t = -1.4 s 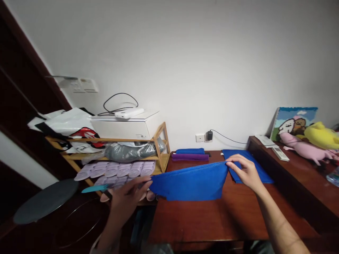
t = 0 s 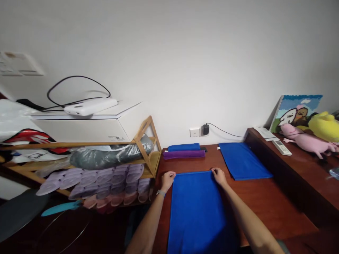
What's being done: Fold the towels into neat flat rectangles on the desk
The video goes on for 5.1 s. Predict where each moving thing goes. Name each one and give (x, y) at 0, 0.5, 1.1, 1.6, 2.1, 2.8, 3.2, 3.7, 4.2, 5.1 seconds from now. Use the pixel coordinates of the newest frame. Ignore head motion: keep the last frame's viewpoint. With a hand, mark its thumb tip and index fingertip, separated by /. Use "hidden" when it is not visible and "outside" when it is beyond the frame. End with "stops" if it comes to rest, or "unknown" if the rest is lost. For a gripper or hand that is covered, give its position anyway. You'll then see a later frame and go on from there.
blue towel: (198, 210) (195, 204) (196, 205) (196, 207) (196, 208) (198, 207) (198, 202) stops
left hand: (177, 172)/(175, 174) (186, 171)/(186, 170) (172, 169)/(174, 165) (173, 174)/(175, 169) (185, 180)/(188, 175) (186, 188)/(190, 182) (173, 187)/(175, 180) (182, 196)/(185, 189) (192, 204)/(196, 198) (181, 213)/(184, 206)
right hand: (212, 169)/(211, 171) (202, 170)/(201, 167) (215, 164)/(211, 164) (217, 170)/(214, 169) (206, 178)/(202, 177) (208, 187)/(204, 185) (223, 186)/(219, 185) (216, 194)/(212, 191) (209, 203)/(206, 197) (226, 205)/(221, 200)

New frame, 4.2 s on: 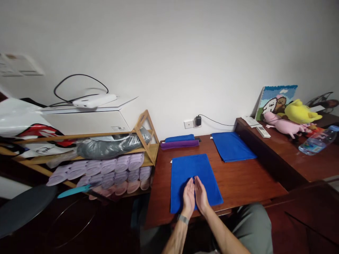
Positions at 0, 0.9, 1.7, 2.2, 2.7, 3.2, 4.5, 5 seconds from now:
left hand: (187, 182)/(190, 177) (178, 190)/(181, 184) (175, 187)/(177, 183) (178, 181)/(182, 179) (174, 188)/(175, 185) unknown
right hand: (201, 180)/(199, 176) (215, 180)/(212, 178) (219, 182)/(214, 179) (208, 177)/(204, 175) (220, 179)/(215, 175) (223, 185)/(218, 181) (202, 155)/(198, 156) (211, 155)/(208, 155)

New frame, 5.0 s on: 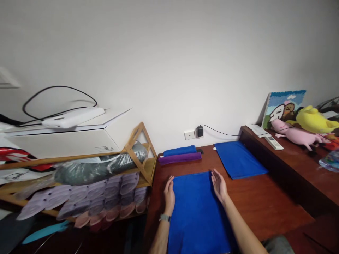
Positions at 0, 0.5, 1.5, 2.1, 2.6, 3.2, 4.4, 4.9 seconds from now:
blue towel: (197, 210) (198, 213) (201, 217) (201, 217) (199, 214) (200, 216) (196, 207) (200, 209)
left hand: (172, 179)/(175, 177) (168, 195)/(172, 188) (167, 219)/(174, 208) (170, 233)/(174, 221) (196, 241)/(195, 224) (197, 225)/(194, 210) (192, 185)/(194, 178) (179, 193)/(181, 186)
right hand: (218, 172)/(214, 171) (221, 184)/(216, 183) (237, 202)/(227, 195) (235, 213)/(227, 204) (211, 231)/(211, 214) (206, 218)/(208, 203) (202, 178)/(198, 175) (221, 181)/(217, 179)

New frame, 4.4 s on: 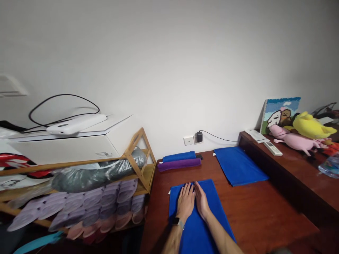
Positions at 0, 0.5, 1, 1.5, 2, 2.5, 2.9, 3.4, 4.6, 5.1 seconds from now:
blue towel: (196, 217) (200, 220) (201, 226) (242, 244) (246, 164) (241, 161) (237, 163) (239, 167) stops
purple towel: (179, 164) (179, 164) (179, 164) (179, 164) (179, 164) (179, 164) (179, 164) (179, 164) (172, 171) (196, 206)
left hand: (192, 193)/(194, 186) (179, 202)/(181, 194) unknown
right hand: (202, 186)/(198, 183) (221, 189)/(217, 187) outside (302, 221)/(291, 209) (275, 131)/(273, 132) (265, 163)/(261, 164) (271, 179)/(263, 176) (262, 183)/(258, 175) (183, 163)/(182, 163) (187, 165)/(183, 165)

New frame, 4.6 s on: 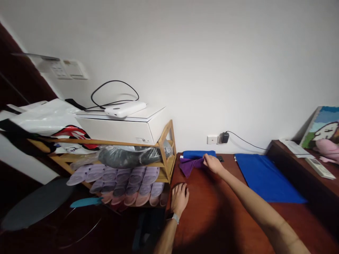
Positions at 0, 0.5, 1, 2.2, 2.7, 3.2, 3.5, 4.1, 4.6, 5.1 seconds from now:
purple towel: (194, 165) (228, 210) (228, 228) outside (265, 248) outside (229, 239) (223, 234) (220, 231) (224, 231)
left hand: (185, 188)/(187, 184) (204, 195)/(205, 185) (193, 191)/(197, 182) (179, 215)/(180, 203) (122, 224)/(125, 214) (143, 210)/(147, 204) (180, 181)/(181, 181) (183, 196)/(183, 188) (179, 189)/(179, 184) (178, 182)/(179, 183)
right hand: (205, 160)/(204, 159) (224, 164)/(218, 163) (258, 188)/(253, 186) (318, 245)/(300, 230) unknown

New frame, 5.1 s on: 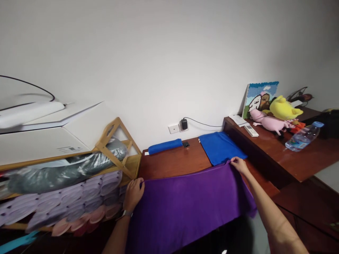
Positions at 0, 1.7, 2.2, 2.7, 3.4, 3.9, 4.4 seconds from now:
purple towel: (190, 206) (191, 203) (190, 197) (184, 195) (190, 203) (168, 218) (163, 225)
left hand: (143, 182)/(145, 182) (147, 214)/(145, 202) (172, 196)/(173, 191) (257, 206)/(260, 209) (248, 214)/(253, 198) outside outside
right hand: (231, 161)/(230, 162) (228, 192)/(227, 181) (233, 168)/(230, 166) (222, 155)/(223, 155) (220, 150)/(219, 152) (149, 170)/(148, 170) (137, 189)/(136, 189)

